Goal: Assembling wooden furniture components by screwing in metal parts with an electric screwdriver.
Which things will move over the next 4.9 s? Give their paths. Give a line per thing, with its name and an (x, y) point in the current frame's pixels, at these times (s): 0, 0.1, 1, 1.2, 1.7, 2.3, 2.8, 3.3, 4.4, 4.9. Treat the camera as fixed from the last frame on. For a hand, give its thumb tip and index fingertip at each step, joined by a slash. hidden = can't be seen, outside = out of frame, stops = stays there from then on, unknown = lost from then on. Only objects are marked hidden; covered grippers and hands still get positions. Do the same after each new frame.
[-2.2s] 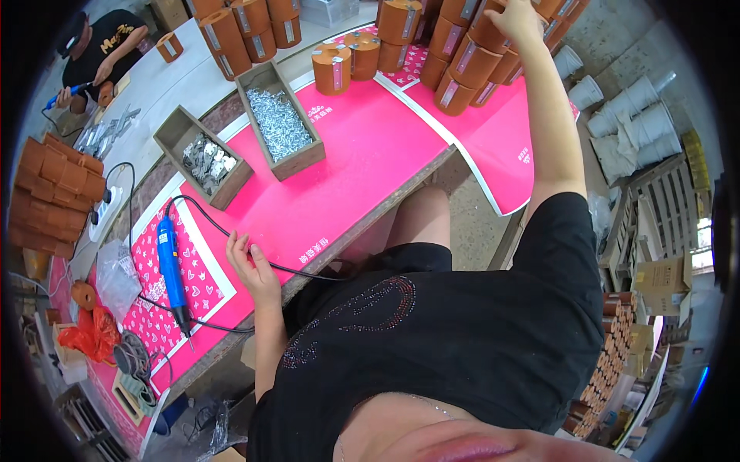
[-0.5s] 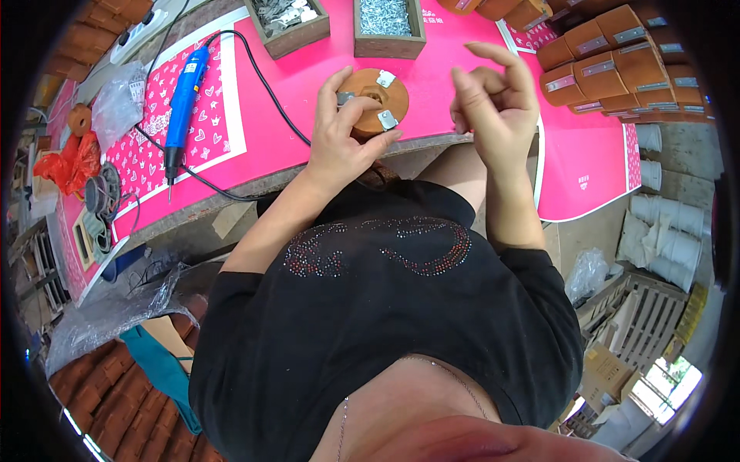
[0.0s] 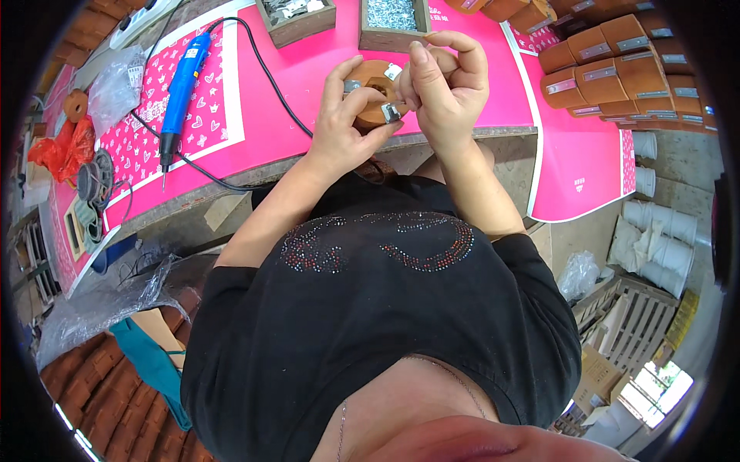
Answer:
small metal hand tool: (399, 105) (401, 106) hidden hidden (385, 110) (401, 91) (414, 76) (405, 76) (398, 74) (392, 77)
left hand: (397, 126)/(383, 97) (398, 125)/(383, 97) (406, 117)/(392, 98) (402, 113)/(395, 100) (403, 122)/(388, 98) (396, 123)/(385, 96) (392, 124)/(377, 80) (400, 106)/(375, 84) stops
right hand: (414, 53)/(428, 39) (415, 55)/(429, 41) (392, 74)/(394, 61) (388, 54)/(403, 40) (377, 35)/(367, 44) (380, 79)/(371, 72) (452, 25)/(438, 23) (435, 24)/(422, 19) (376, 30)/(376, 8) (383, 16)/(371, 9)

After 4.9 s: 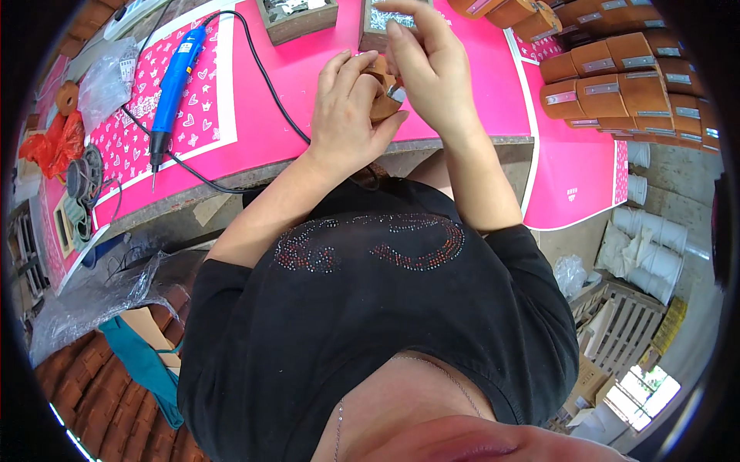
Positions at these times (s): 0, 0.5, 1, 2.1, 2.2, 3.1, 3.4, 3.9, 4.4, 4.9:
small metal hand tool: (395, 87) (388, 92) (449, 79) (409, 79) (407, 79) (404, 80) (403, 80) (407, 77) (411, 74) (413, 71)
left hand: (400, 111)/(380, 88) (396, 111)/(383, 85) (344, 106)/(361, 81) (399, 79)/(392, 62) (384, 65)/(390, 60) (410, 108)/(395, 47) (402, 111)/(395, 57) (403, 108)/(394, 56) (403, 110)/(394, 43) (404, 112)/(395, 46)
right hand: (390, 22)/(378, 14) (382, 35)/(374, 32) (508, 25)/(484, 5) (426, 25)/(403, 25) (424, 22)/(399, 24) (395, 42)/(408, 32) (421, 16)/(405, 20) (435, 25)/(416, 39) (419, 18)/(408, 13) (422, 21)/(420, 19)

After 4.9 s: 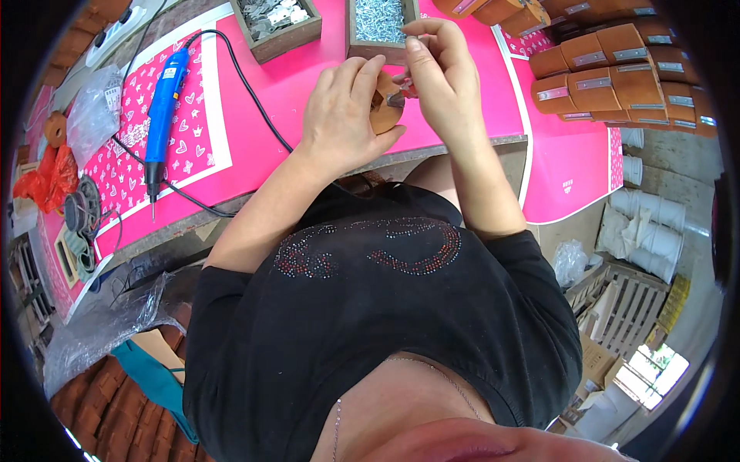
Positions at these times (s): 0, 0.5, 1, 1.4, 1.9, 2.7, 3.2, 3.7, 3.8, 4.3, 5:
brown wooden cylinder leg with metal brackets: (378, 102) (379, 106) (378, 102) (379, 96) (378, 102) (525, 68) (536, 67) stops
small metal hand tool: (402, 87) (399, 101) (396, 115) hidden hidden hidden hidden hidden hidden hidden hidden
left hand: (395, 124)/(382, 58) (395, 124)/(381, 61) (394, 122)/(381, 59) (398, 119)/(393, 66) (383, 127)/(394, 64) (524, 77)/(545, 35) (505, 81)/(509, 34) (316, 134)/(315, 105) (282, 123)/(271, 100) (269, 142)/(257, 120) (278, 127)/(263, 107)
right hand: (409, 34)/(407, 30) (416, 39)/(395, 46) (422, 52)/(423, 47) (430, 70)/(434, 70) (465, 153)/(466, 154) (481, 204)/(480, 206) (491, 238)/(490, 239) (503, 174)/(504, 174) (488, 140)/(492, 136) (453, 111)/(466, 115) (455, 125)/(463, 122)

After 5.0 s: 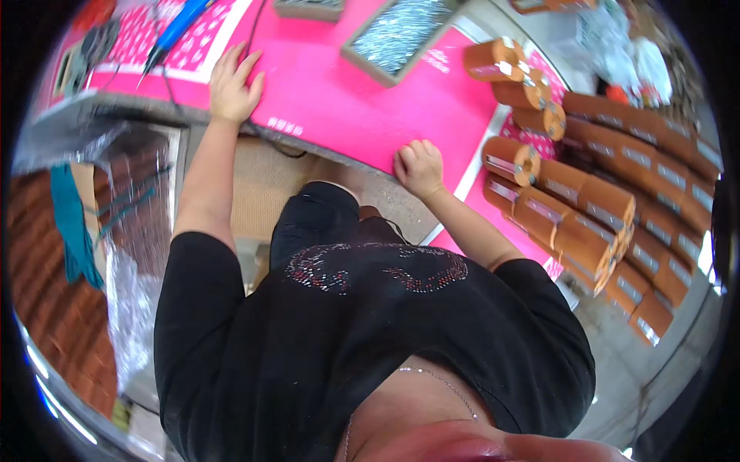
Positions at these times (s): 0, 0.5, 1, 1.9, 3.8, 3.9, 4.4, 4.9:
left hand: (261, 72)/(260, 51) (254, 67)/(241, 45) (218, 221)/(200, 220) (221, 234)/(205, 231) (214, 243)/(199, 238) (217, 240)/(203, 237) (227, 232)/(211, 229) (246, 223)/(243, 214)
right hand: (398, 156)/(405, 157) (405, 146)/(410, 147) (424, 135)/(429, 135) (338, 152)/(340, 150) (337, 84)/(341, 80) (330, 101)/(333, 97) (319, 202)/(322, 196) (377, 237)/(378, 231)

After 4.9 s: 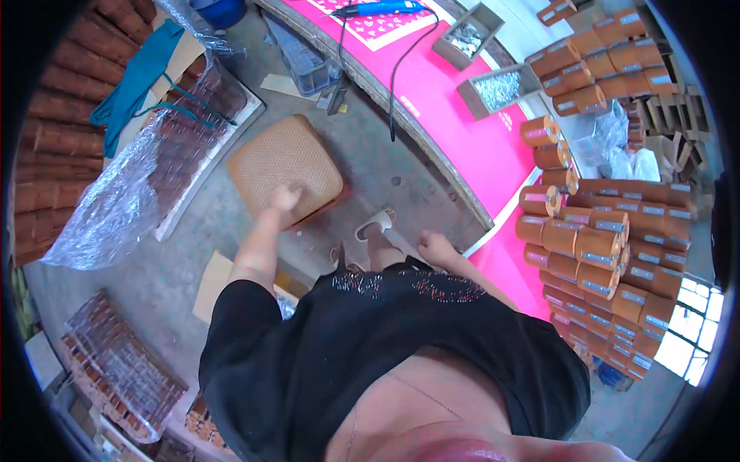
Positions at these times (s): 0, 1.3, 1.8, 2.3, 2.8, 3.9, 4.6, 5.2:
small metal hand tool: hidden (464, 157) (460, 168) (481, 163) (487, 165) (472, 168) (418, 60) (371, 60)
blue-green plaid cloth: hidden outside outside outside outside outside outside (366, 43)
left hand: (299, 189)/(297, 184) (344, 63)/(342, 59) (345, 68)/(345, 62) (364, 56)/(360, 53) (352, 73)/(347, 71) outside outside (357, 38)/(377, 46)
right hand: (418, 246)/(419, 244) (453, 160)/(455, 157) (448, 164)/(450, 160) (473, 159)/(479, 156) (480, 159)/(494, 163) (468, 159)/(473, 163) (403, 67)/(416, 56) (366, 59)/(372, 60)

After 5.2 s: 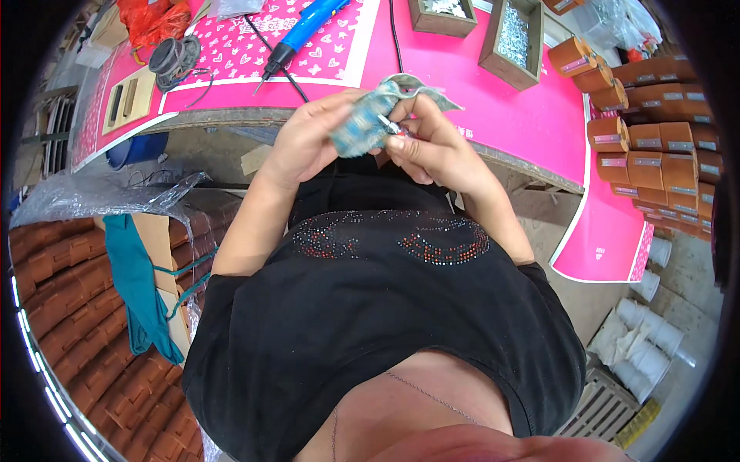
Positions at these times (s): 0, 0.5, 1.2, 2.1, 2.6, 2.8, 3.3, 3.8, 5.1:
small metal hand tool: (394, 127) (467, 103) (426, 120) (447, 123) (470, 120) (470, 122) (423, 112) (401, 118) (521, 79)
blue-green plaid cloth: (376, 115) (353, 87) (372, 111) (348, 59) (107, 71) (129, 79) (140, 77) stops
left hand: (349, 111)/(382, 98) (314, 75)/(326, 70) (348, 79)/(363, 79) (329, 54)/(332, 53) (107, 69)/(102, 75) (119, 82)/(112, 85) (236, 7)/outside (387, 78)/(373, 46) (421, 107)/(424, 82)
right hand: (391, 135)/(391, 122) (456, 120)/(469, 102) (415, 132)/(429, 114) (449, 135)/(453, 125) (467, 127)/(475, 123) (464, 130)/(475, 126) (415, 116)/(421, 112) (401, 127)/(398, 122) (509, 82)/(519, 69)

